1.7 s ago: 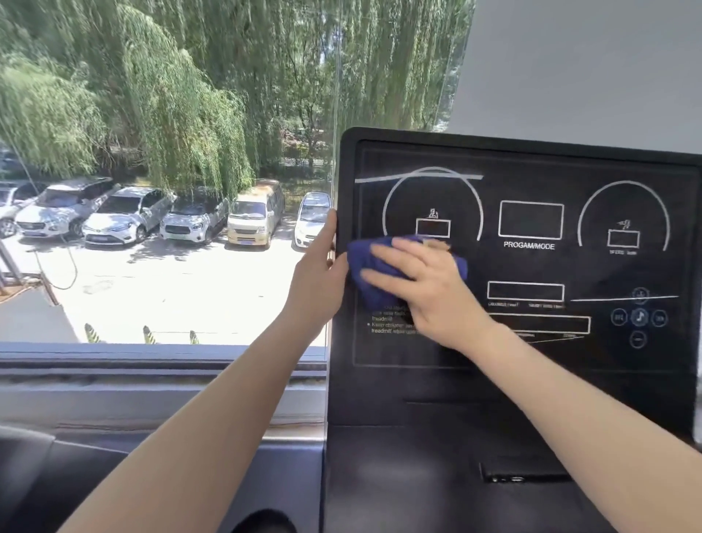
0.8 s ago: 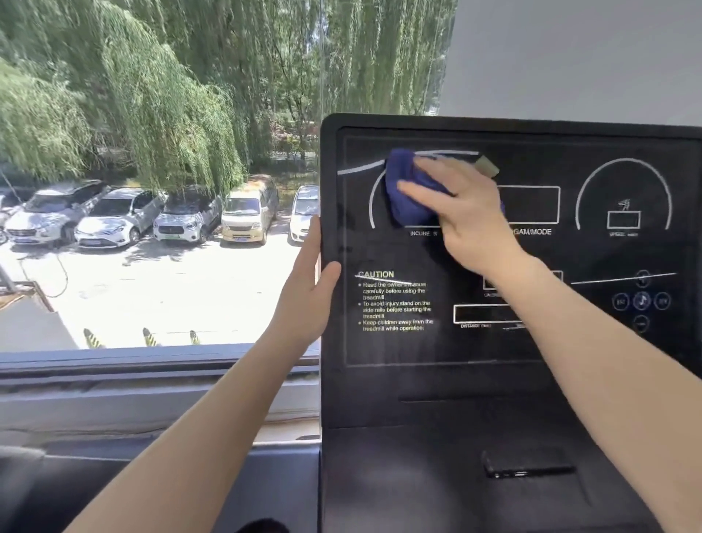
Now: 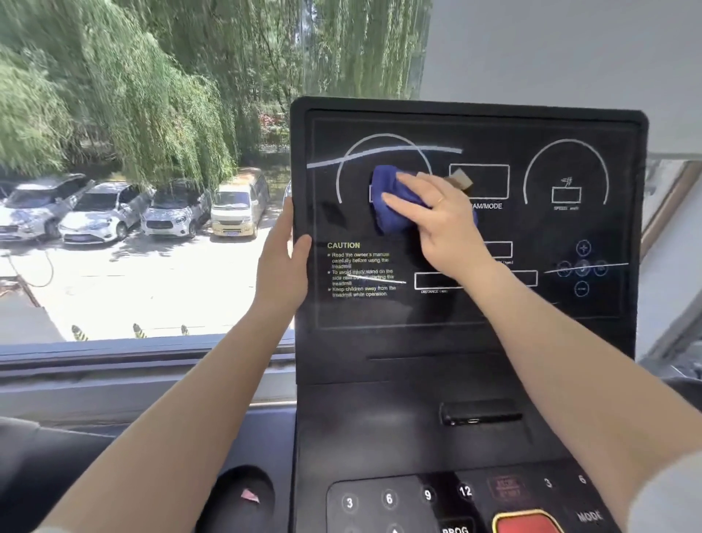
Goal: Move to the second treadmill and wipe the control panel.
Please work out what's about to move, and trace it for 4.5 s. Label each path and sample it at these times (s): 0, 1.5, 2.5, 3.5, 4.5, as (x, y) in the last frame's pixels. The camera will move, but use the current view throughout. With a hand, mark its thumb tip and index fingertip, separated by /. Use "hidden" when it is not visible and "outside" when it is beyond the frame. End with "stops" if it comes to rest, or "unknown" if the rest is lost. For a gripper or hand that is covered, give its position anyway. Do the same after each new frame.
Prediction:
blue cleaning cloth: (410, 202) (427, 263) (467, 132) (458, 297) (433, 312)
left hand: (302, 233)/(287, 193) (393, 300)/(311, 242) (410, 267)/(310, 241) (402, 269)/(311, 246) (383, 319)/(322, 248)
right hand: (423, 210)/(390, 198) (439, 277)/(398, 261) (471, 154)/(445, 124) (447, 318)/(432, 295) (418, 320)/(408, 300)

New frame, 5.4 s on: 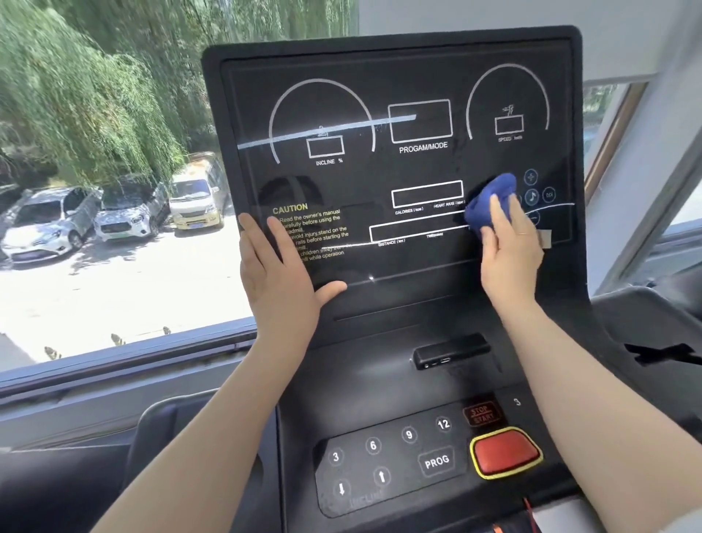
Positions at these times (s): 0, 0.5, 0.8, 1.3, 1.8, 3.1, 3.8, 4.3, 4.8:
blue cleaning cloth: (496, 209) (444, 204) (481, 136) (478, 97) (475, 69) (452, 91) (556, 87) (537, 129) (500, 159)
left hand: (347, 276)/(267, 216) (353, 263)/(263, 209) (403, 226)/(312, 177) (420, 226)/(341, 168) (419, 224)/(342, 163) (426, 237)/(361, 182) (473, 236)/(410, 177) stops
right hand: (485, 225)/(488, 196) (444, 220)/(424, 197) (473, 156)/(468, 121) (468, 118)/(463, 82) (468, 91)/(457, 57) (455, 117)/(430, 90) (558, 106)/(539, 83) (545, 141)/(516, 128) (507, 168)/(478, 155)

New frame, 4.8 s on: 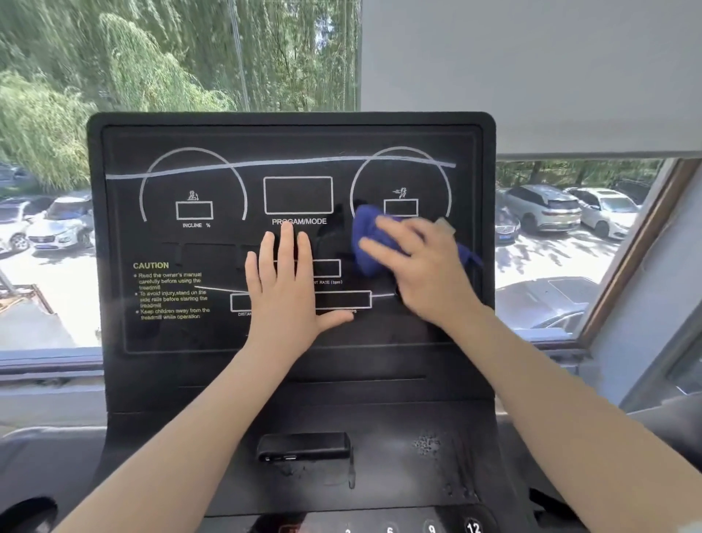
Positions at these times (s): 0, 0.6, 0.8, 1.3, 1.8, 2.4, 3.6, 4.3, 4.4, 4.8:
blue cleaning cloth: (393, 242) (340, 261) (359, 281) (331, 344) (315, 374) (359, 334) (378, 175) (415, 185) (407, 187) (429, 252)
left hand: (350, 317)/(298, 243) (313, 321)/(269, 246) (309, 280)/(296, 239) (320, 303)/(326, 307) (291, 304)/(315, 297) (341, 332)/(347, 298) (264, 313)/(232, 225) (310, 343)/(269, 259) (321, 354)/(282, 269) (324, 367)/(288, 276)
right hand: (399, 252)/(370, 235) (342, 274)/(322, 252) (362, 252)/(349, 239) (375, 292)/(371, 294) (348, 359)/(326, 349) (374, 292)/(394, 265) (344, 188)/(353, 150) (385, 201)/(382, 164) (388, 206)/(377, 174) (410, 277)/(393, 244)

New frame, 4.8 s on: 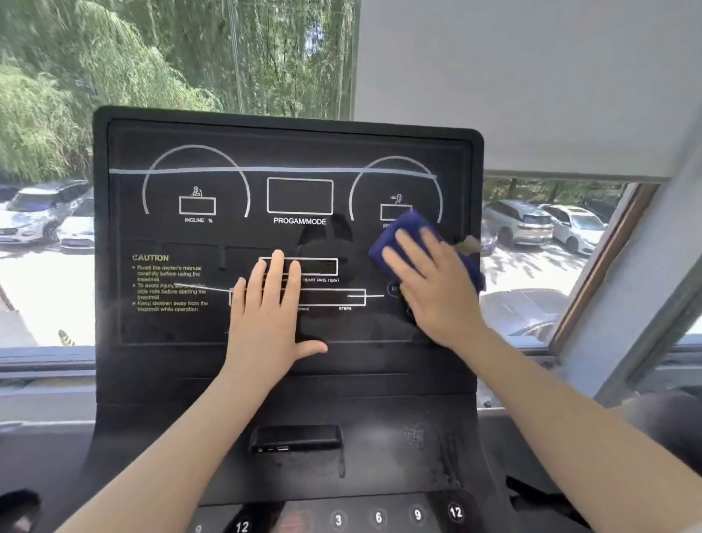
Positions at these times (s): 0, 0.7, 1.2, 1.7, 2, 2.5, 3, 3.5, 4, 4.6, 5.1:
blue cleaning cloth: (421, 255) (348, 314) (358, 323) (405, 321) (458, 329) (448, 349) (428, 439) (423, 447) (343, 485) (295, 497) (191, 493)
left hand: (319, 362)/(286, 273) (315, 356)/(285, 273) (315, 345)/(277, 269) (311, 397)/(297, 332) (332, 395)/(332, 362) (322, 399)/(331, 378) (319, 409)/(330, 377) (316, 414)/(330, 377) (281, 437)/(314, 388) (164, 475)/(192, 424) (113, 470)/(136, 423)
right hand: (403, 278)/(388, 246) (343, 341)/(316, 317) (339, 344)/(327, 307) (390, 346)/(375, 309) (453, 348)/(435, 316) (466, 374)/(426, 349) (456, 443)/(404, 442) (450, 461)/(398, 453) (358, 494)/(312, 479) (305, 513)/(264, 486) (170, 512)/(138, 473)

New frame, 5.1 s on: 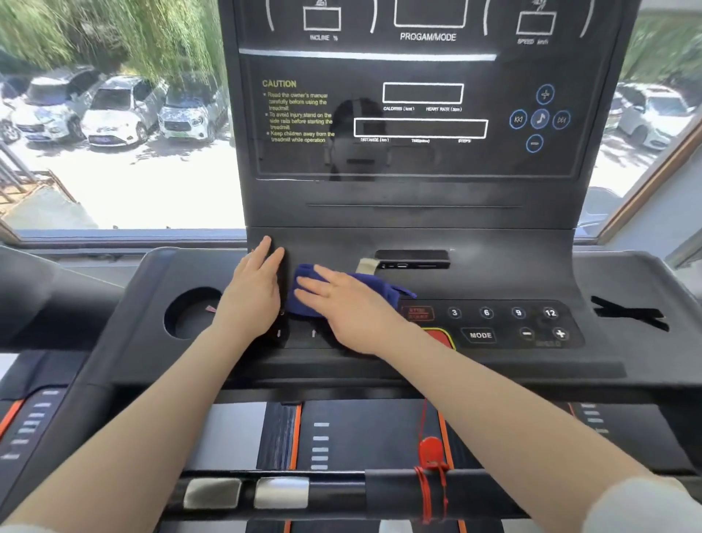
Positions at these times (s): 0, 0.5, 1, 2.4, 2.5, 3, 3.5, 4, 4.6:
blue cleaning cloth: (335, 291) (410, 241) (401, 247) (333, 221) (330, 221) (339, 247) (349, 282) (303, 328) (353, 326)
left hand: (272, 274)/(277, 245) (284, 260)/(286, 225) (296, 263)/(291, 238) (264, 242)/(270, 216) (259, 241)/(265, 221) (231, 256)/(253, 225) (246, 301)/(252, 270) (241, 304)/(250, 273) (266, 313)/(273, 293)
right hand: (322, 302)/(292, 275) (408, 252)/(383, 252) (402, 264)/(369, 257) (325, 228)/(311, 214) (321, 227)/(304, 214) (340, 264)/(324, 223) (345, 286)/(335, 270) (293, 340)/(283, 319) (352, 341)/(335, 315)

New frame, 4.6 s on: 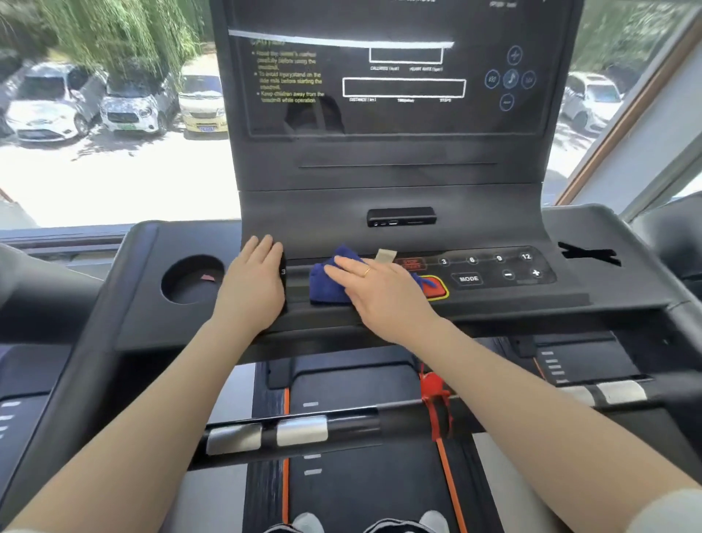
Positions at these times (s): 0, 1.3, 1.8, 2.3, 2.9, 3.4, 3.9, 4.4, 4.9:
blue cleaning cloth: (353, 279) (527, 265) (526, 274) (521, 208) (451, 198) (474, 154) (348, 162) (507, 160) (415, 196)
left hand: (267, 273)/(271, 255) (460, 269)/(440, 248) (455, 271)/(439, 249) (452, 241)/(432, 238) (400, 197)/(382, 178) (381, 188)/(369, 168) (312, 188)/(294, 147) (365, 193)/(350, 155) (372, 190)/(362, 151)
right hand: (354, 292)/(335, 271) (534, 268)/(506, 258) (529, 288)/(503, 269) (519, 215)/(510, 192) (449, 212)/(437, 199) (470, 157)/(458, 150) (357, 174)/(330, 161) (514, 170)/(501, 151) (423, 206)/(400, 196)

